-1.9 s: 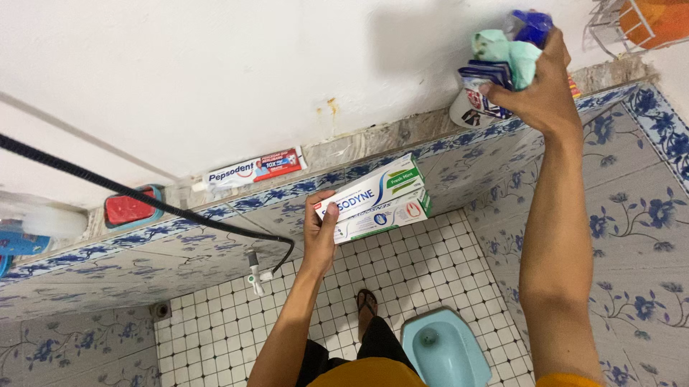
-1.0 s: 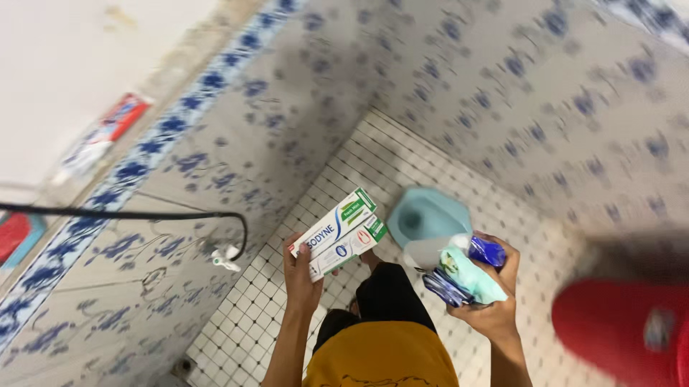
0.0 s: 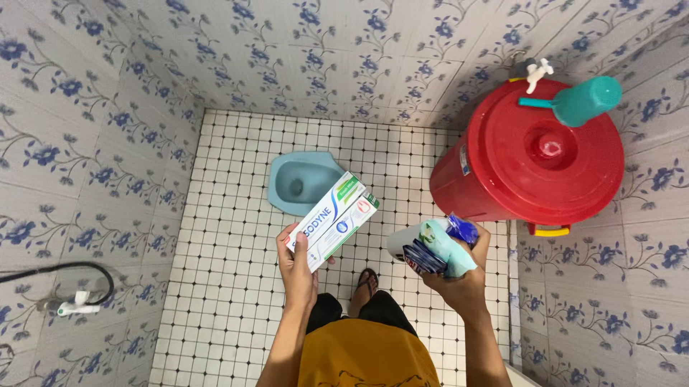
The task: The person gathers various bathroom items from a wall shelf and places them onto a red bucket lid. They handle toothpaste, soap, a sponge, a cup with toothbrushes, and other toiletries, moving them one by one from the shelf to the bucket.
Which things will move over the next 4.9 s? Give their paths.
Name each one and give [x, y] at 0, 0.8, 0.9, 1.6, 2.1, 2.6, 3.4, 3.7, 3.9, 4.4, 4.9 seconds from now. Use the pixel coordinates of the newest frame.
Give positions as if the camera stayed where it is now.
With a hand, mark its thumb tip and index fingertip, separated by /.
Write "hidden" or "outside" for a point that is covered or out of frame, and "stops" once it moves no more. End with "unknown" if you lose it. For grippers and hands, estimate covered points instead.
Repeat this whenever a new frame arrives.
Sensodyne toothpaste boxes: [333, 220] [361, 186] [365, 182] [380, 166] [393, 140] [419, 113] [469, 95] [476, 92] [477, 91] [471, 84] [456, 100]
white bottle with blue pump: [413, 238] [492, 123] [499, 113] [509, 60] [507, 33] [516, 16] outside outside stops
bunch of green and blue sachets: [438, 252] [454, 214] [459, 209] [465, 193] [471, 165] [492, 121] [520, 83] [513, 98] [500, 112] [475, 114] [466, 126]
left hand: [298, 234]/[299, 224] [327, 196]/[324, 185] [331, 194]/[329, 183] [346, 174]/[344, 165] [360, 148]/[356, 142] [396, 118]/[388, 116] [455, 102]/[444, 100] [461, 101]/[447, 99] [464, 99]/[452, 91] [464, 105]/[452, 86] [449, 115]/[432, 97]
right hand: [418, 266]/[435, 236] [438, 230]/[455, 202] [441, 225]/[459, 197] [446, 210]/[465, 182] [454, 183]/[476, 158] [478, 134]/[500, 114] [507, 98]/[528, 79] [500, 110]/[523, 94] [487, 119]/[504, 113] [465, 112]/[480, 111] [467, 137]/[478, 137]

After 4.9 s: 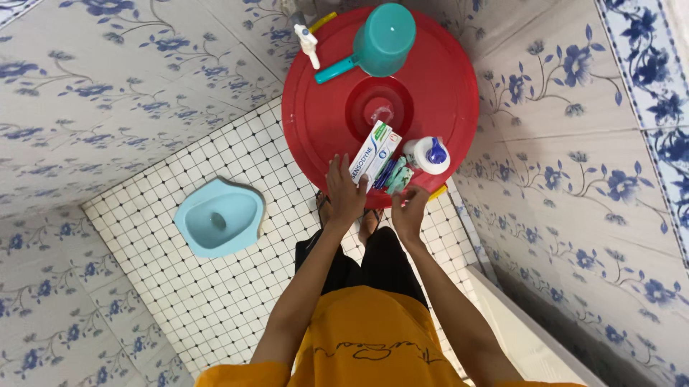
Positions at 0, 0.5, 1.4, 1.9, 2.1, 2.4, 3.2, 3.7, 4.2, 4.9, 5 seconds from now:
pair of small black bottles: hidden hidden hidden outside outside outside outside outside [81, 203] [128, 113] [122, 106]
red soap pack: hidden hidden hidden outside outside outside outside [30, 293] [116, 244] [186, 130] [189, 130]
left hand: [366, 175]/[344, 154] [266, 293]/[233, 275] outside outside outside outside outside outside [49, 209]/[35, 177] [124, 116]/[109, 82] [121, 118]/[101, 76]
right hand: [395, 191]/[409, 187] [334, 265]/[346, 251] outside outside outside outside outside [2, 319]/[21, 305] [90, 262]/[127, 255] [165, 144]/[184, 142] [169, 149]/[189, 145]

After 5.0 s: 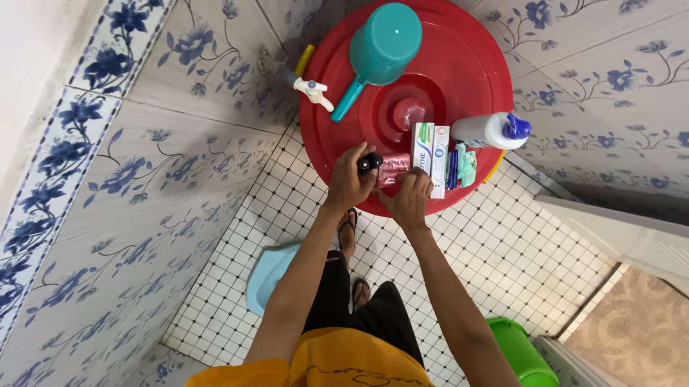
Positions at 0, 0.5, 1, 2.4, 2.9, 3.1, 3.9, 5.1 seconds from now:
left hand: [375, 171]/[364, 144] [374, 189]/[332, 155] [315, 315]/[265, 309] outside outside outside outside outside
right hand: [375, 192]/[401, 178] [376, 198]/[404, 177] [367, 276]/[379, 249] outside outside outside outside unknown

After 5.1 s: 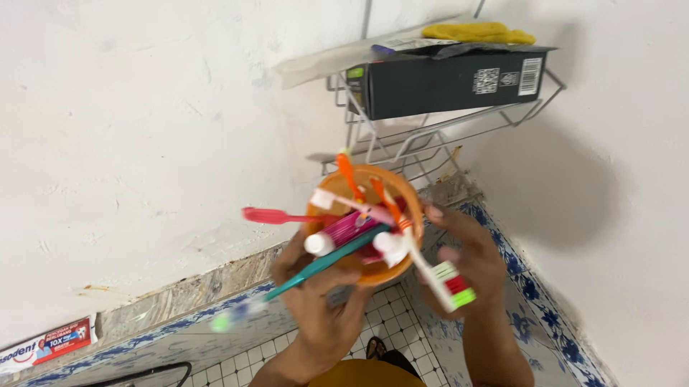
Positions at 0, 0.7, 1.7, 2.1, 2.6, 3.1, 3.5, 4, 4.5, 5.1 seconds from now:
orange cup with toothbrushes: [362, 226] [394, 269] [429, 333] [412, 353] outside outside outside [439, 383] outside outside
black box bundled with packets: [447, 77] [447, 77] [447, 77] [507, 230] [511, 238] [598, 272] outside outside outside outside
left hand: [372, 273]/[351, 270] [383, 316]/[357, 298] [388, 306]/[378, 290] [390, 320]/[380, 312] [353, 358]/[344, 356] outside/[359, 373] [375, 385]/[371, 368] [386, 370]/[391, 361] outside outside
right hand: [416, 258]/[428, 241] [466, 219]/[465, 216] [546, 292]/[639, 248] [507, 301]/[563, 197] [504, 295]/[514, 222] [572, 306]/[591, 279] outside outside outside outside

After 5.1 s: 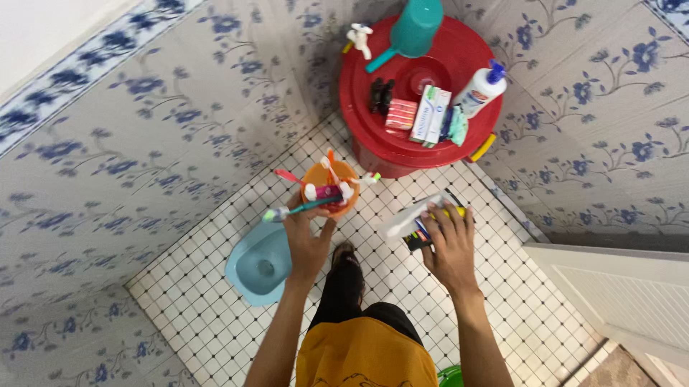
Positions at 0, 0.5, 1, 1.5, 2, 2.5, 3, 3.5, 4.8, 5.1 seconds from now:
orange cup with toothbrushes: [329, 187] [422, 71] [461, 70] [436, 82] [473, 96] stops
black box bundled with packets: [431, 221] [482, 143] [553, 54] [483, 88] [472, 88] [508, 91] stops
left hand: [336, 220]/[324, 213] [428, 100]/[418, 91] [469, 88]/[465, 79] [448, 100]/[439, 89] [445, 107]/[435, 92] [449, 102]/[440, 97] [381, 247]/[351, 250] outside unknown
right hand: [423, 241]/[423, 215] [475, 157]/[480, 137] [555, 67]/[557, 41] [486, 101]/[480, 83] [487, 106]/[471, 85] [536, 37]/[532, 28] [404, 205]/[392, 202] outside outside outside

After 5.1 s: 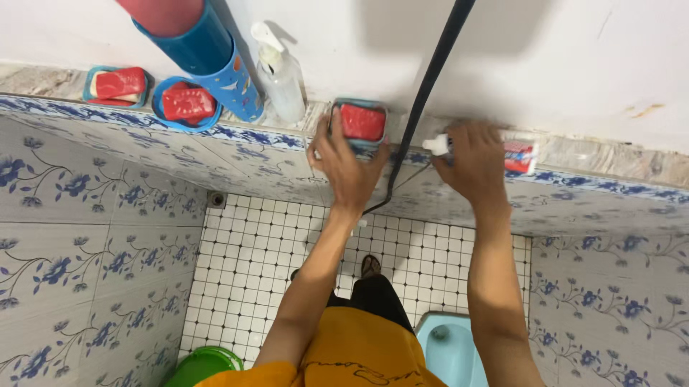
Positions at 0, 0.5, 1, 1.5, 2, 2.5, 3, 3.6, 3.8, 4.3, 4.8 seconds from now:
rectangular dish with red soap: [360, 124] [344, 148] [380, 187] [502, 340] outside outside outside outside outside outside outside
Pepsodent toothpaste tube: [484, 151] [458, 140] [507, 162] outside outside outside outside outside outside outside outside
left hand: [385, 140]/[334, 108] [369, 164]/[313, 142] [399, 202]/[347, 172] [482, 349]/[470, 296] outside outside outside outside outside outside outside
right hand: [433, 151]/[447, 131] [402, 134]/[407, 110] [465, 142]/[477, 122] [524, 350]/[540, 344] outside outside outside outside outside outside outside

